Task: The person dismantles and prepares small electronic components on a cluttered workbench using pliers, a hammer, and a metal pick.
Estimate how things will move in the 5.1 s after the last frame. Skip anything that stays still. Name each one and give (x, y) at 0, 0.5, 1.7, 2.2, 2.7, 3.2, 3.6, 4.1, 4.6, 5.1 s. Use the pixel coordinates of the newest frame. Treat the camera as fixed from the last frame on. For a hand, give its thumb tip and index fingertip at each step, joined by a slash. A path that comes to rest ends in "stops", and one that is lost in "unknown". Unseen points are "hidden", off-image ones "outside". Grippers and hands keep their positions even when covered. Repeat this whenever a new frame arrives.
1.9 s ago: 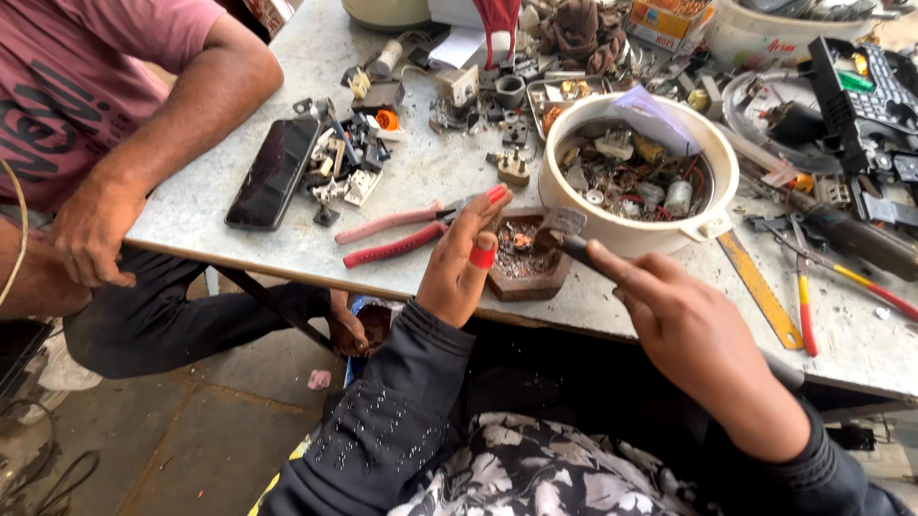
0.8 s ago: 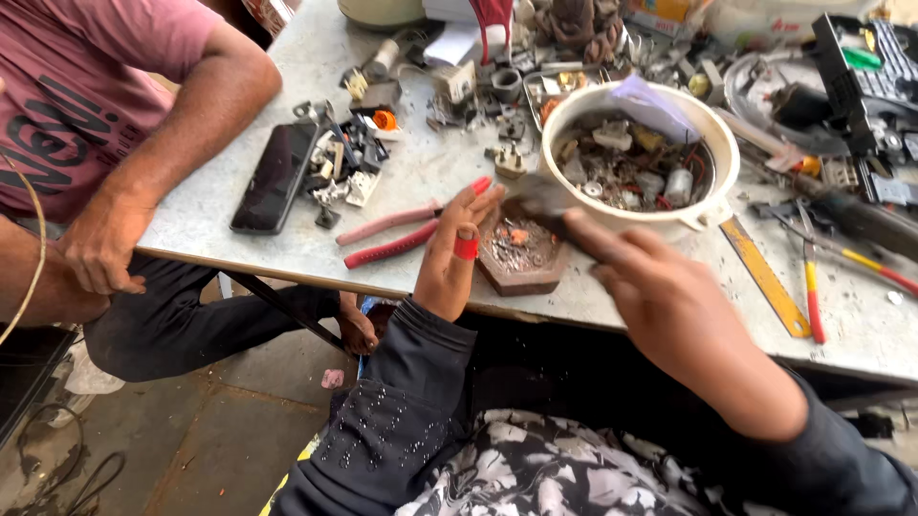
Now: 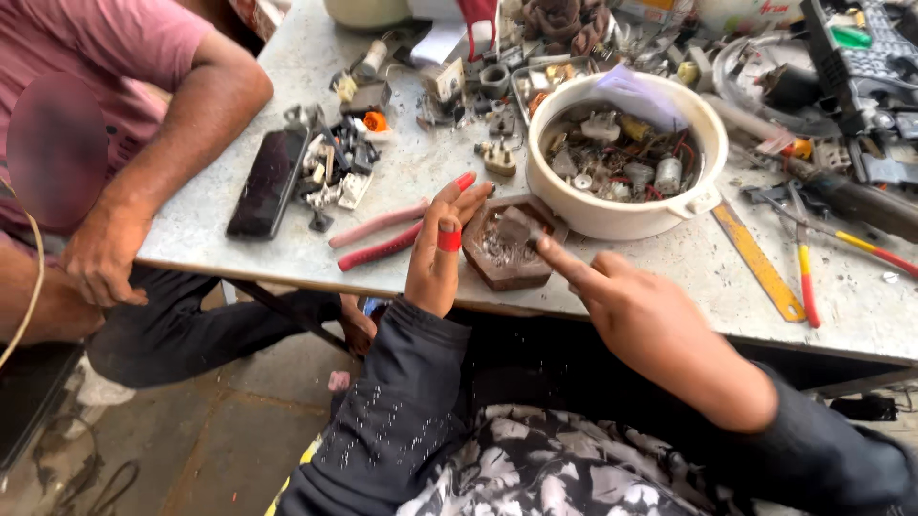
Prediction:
claw hammer with black handle: (542, 247) (549, 261) (649, 286) (676, 203) (659, 219) (657, 203) (685, 196) (719, 259) (872, 276) (850, 270)
left hand: (447, 226)/(463, 184) (471, 223)/(486, 201) (516, 248)/(508, 208) (524, 277)/(490, 189) (522, 283)/(489, 190) (522, 283)/(487, 192) (519, 280)/(480, 191) (518, 255)/(498, 216) (520, 249)/(515, 229) (526, 256)/(526, 231)
right hand: (588, 289)/(541, 232) (595, 306)/(562, 246) (653, 329)/(654, 268) (655, 276)/(650, 211) (637, 277)/(620, 214) (647, 276)/(627, 208) (655, 255)/(658, 179) (710, 302)/(732, 232) (867, 304)/(877, 257) (836, 298)/(841, 288)

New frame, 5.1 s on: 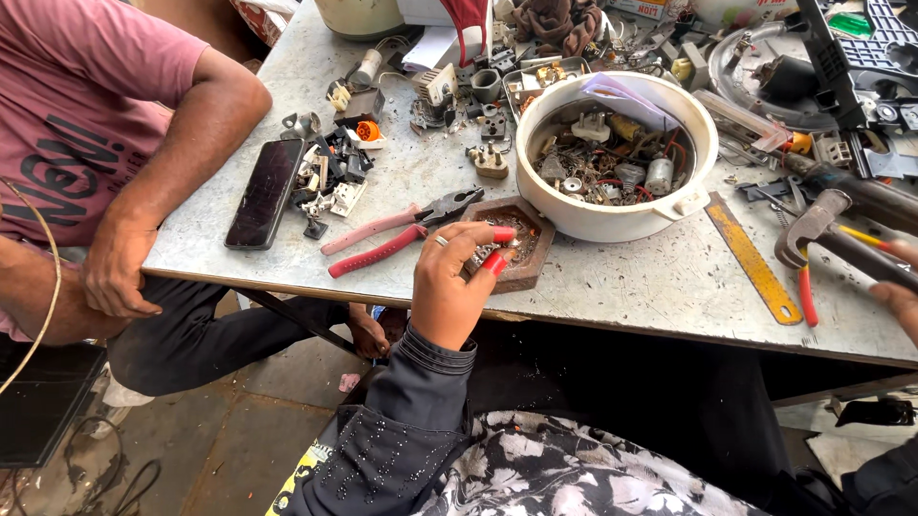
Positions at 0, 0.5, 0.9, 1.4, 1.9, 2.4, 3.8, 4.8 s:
claw hammer with black handle: (861, 254) (841, 245) stops
small copper coil component: (512, 245) (534, 238) (505, 195) (485, 185) (499, 200) (495, 202) (512, 224) (521, 220)
left hand: (506, 254)/(504, 229) (519, 246)/(522, 229) (501, 207)/(492, 189) (485, 206)/(479, 186) (494, 219)/(492, 198) (492, 221)/(491, 197) (515, 244)/(508, 219) (512, 232)/(509, 212)
right hand: (845, 284)/(851, 273) (556, 253)/(550, 231) (512, 196)/(505, 184) (507, 213)/(495, 187) (510, 223)/(501, 201) (513, 217)/(504, 193) (526, 234)/(525, 216) (536, 229)/(531, 214)

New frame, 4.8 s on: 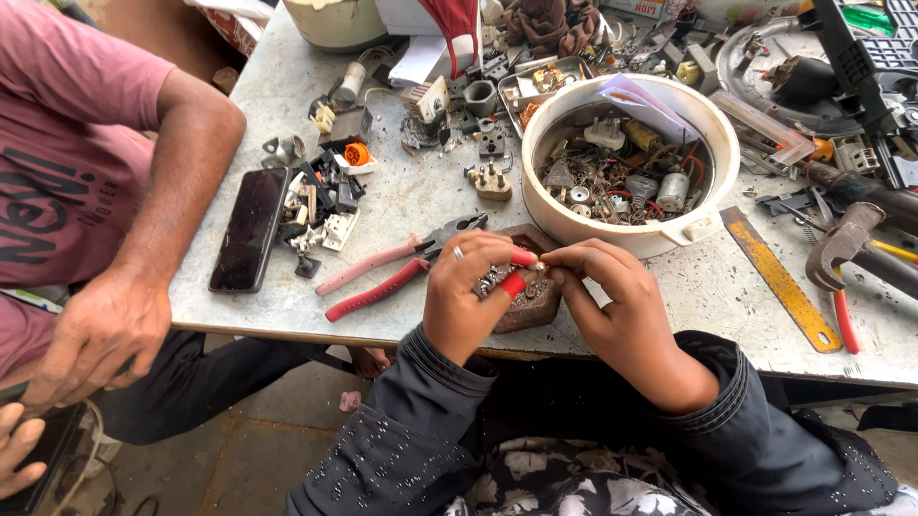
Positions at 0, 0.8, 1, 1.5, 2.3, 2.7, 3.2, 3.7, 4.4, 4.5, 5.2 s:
small copper coil component: (538, 265) (537, 264) (536, 263) (538, 268) (538, 264) (537, 271) (541, 281) (537, 278) (532, 278) (531, 280) (553, 283)
left hand: (527, 275)/(523, 256) (525, 284)/(519, 276) (522, 288)/(523, 276) (521, 289)/(521, 277) (525, 277)/(527, 253) (523, 275)/(525, 257) (516, 279)/(519, 253) (519, 295)/(526, 271) (512, 286)/(514, 272) (513, 287)/(512, 275) (546, 300)/(536, 269)
right hand: (555, 275)/(548, 258) (549, 277)/(539, 247) (549, 277)/(539, 248) (548, 279)/(543, 259) (548, 281)/(547, 257) (548, 281)/(549, 266) (570, 271)/(563, 257) (565, 286)/(544, 265) (552, 298)/(535, 268) (551, 294)/(536, 269) (555, 297)/(568, 274)

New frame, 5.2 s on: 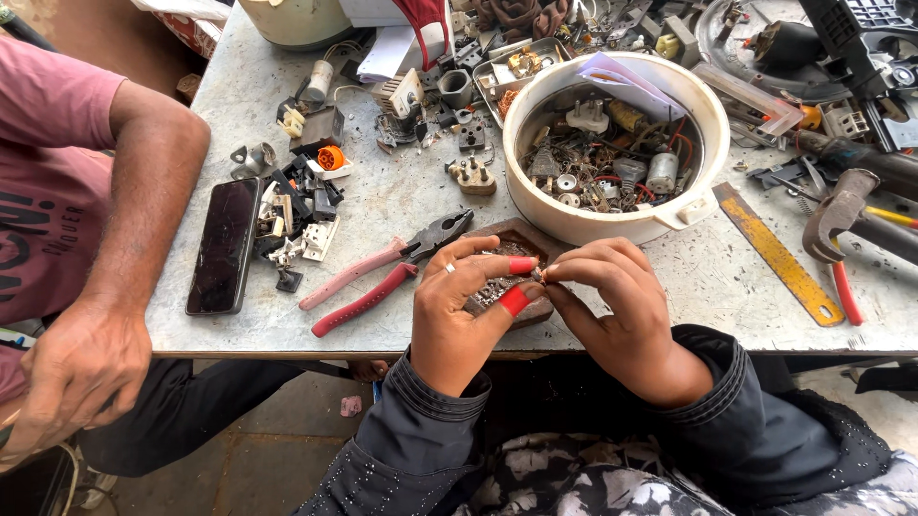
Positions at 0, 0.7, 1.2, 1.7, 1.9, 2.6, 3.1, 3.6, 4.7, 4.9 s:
small copper coil component: (541, 274) hidden hidden hidden hidden hidden hidden hidden (517, 256) (515, 261)
left hand: (536, 291)/(523, 261) (532, 312)/(512, 270) (498, 311)/(486, 275) (490, 317)/(489, 291) (487, 324)/(489, 304) (505, 328)/(501, 305) (525, 326)/(509, 297) (537, 294)/(519, 258) (504, 280)/(501, 257) (512, 281)/(504, 250)
right hand: (545, 287)/(556, 263) outside outside outside outside outside outside outside (537, 271)/(529, 251) (536, 274)/(526, 259)

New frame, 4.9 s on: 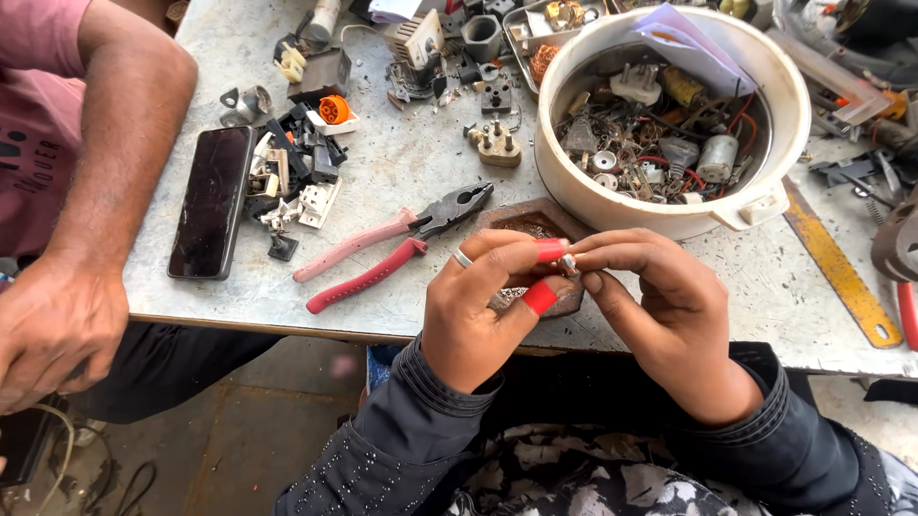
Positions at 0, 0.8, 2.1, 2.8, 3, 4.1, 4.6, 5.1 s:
claw hammer with black handle: (904, 244) (904, 244) outside outside outside stops
small copper coil component: (568, 264) (574, 280) (582, 313) (604, 329) (606, 324) (619, 345) (594, 342) (650, 397)
cutters with yellow and red handles: (895, 218) (895, 218) (895, 218) (895, 218) (917, 203) (647, 373) (701, 384) (693, 412)
left hand: (560, 288)/(558, 251) (563, 293)/(567, 258) (564, 334)/(572, 286) (586, 349)/(595, 304) (584, 341)/(595, 297) (597, 355)/(605, 318) (568, 343)/(585, 316) (622, 399)/(632, 374)
right hand: (589, 279)/(580, 261) (594, 290)/(593, 271) outside outside (887, 228)/outside (717, 486)/(624, 330) (673, 467)/(749, 346) (697, 467)/(779, 378)

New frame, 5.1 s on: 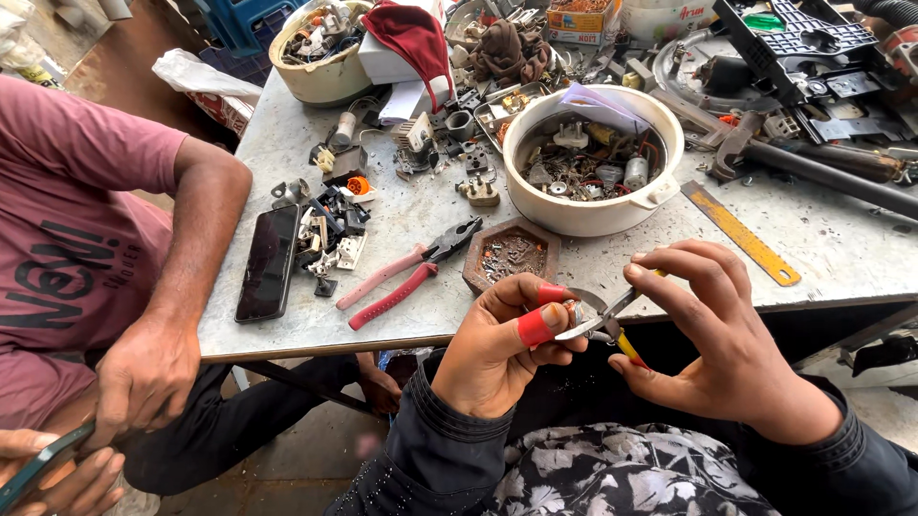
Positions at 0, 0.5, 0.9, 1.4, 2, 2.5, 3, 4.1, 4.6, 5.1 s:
small copper coil component: (572, 308) (585, 311) (574, 291) (577, 300) (576, 303) (573, 296) (587, 316) hidden (528, 257) (550, 274)
cutters with yellow and red handles: (608, 322) (615, 322) (616, 314) (623, 315) (617, 312) (624, 315) (630, 327) (624, 207) (667, 290) (596, 302)
white bowl of scrap parts: (592, 158) (592, 158) (592, 158) (592, 158) (592, 158) (592, 158) (592, 158) (593, 162) (624, 170) (628, 166)
left hand: (554, 311)/(560, 298) (564, 314)/(560, 301) (558, 305)/(555, 287) (564, 314)/(554, 293) (571, 320)/(554, 303) (556, 305)/(562, 290) (572, 320)/(568, 307) (560, 285)/(557, 265) (522, 267)/(516, 251) (545, 292)/(540, 277)
right hand: (618, 359)/(630, 268) (631, 356)/(623, 277) (628, 342)/(617, 284) (626, 337)/(641, 273) (625, 333)/(628, 276) (626, 337)/(639, 276) (639, 351)/(636, 281) (631, 254)/(637, 192) (662, 326)/(659, 249) (606, 345)/(602, 270)

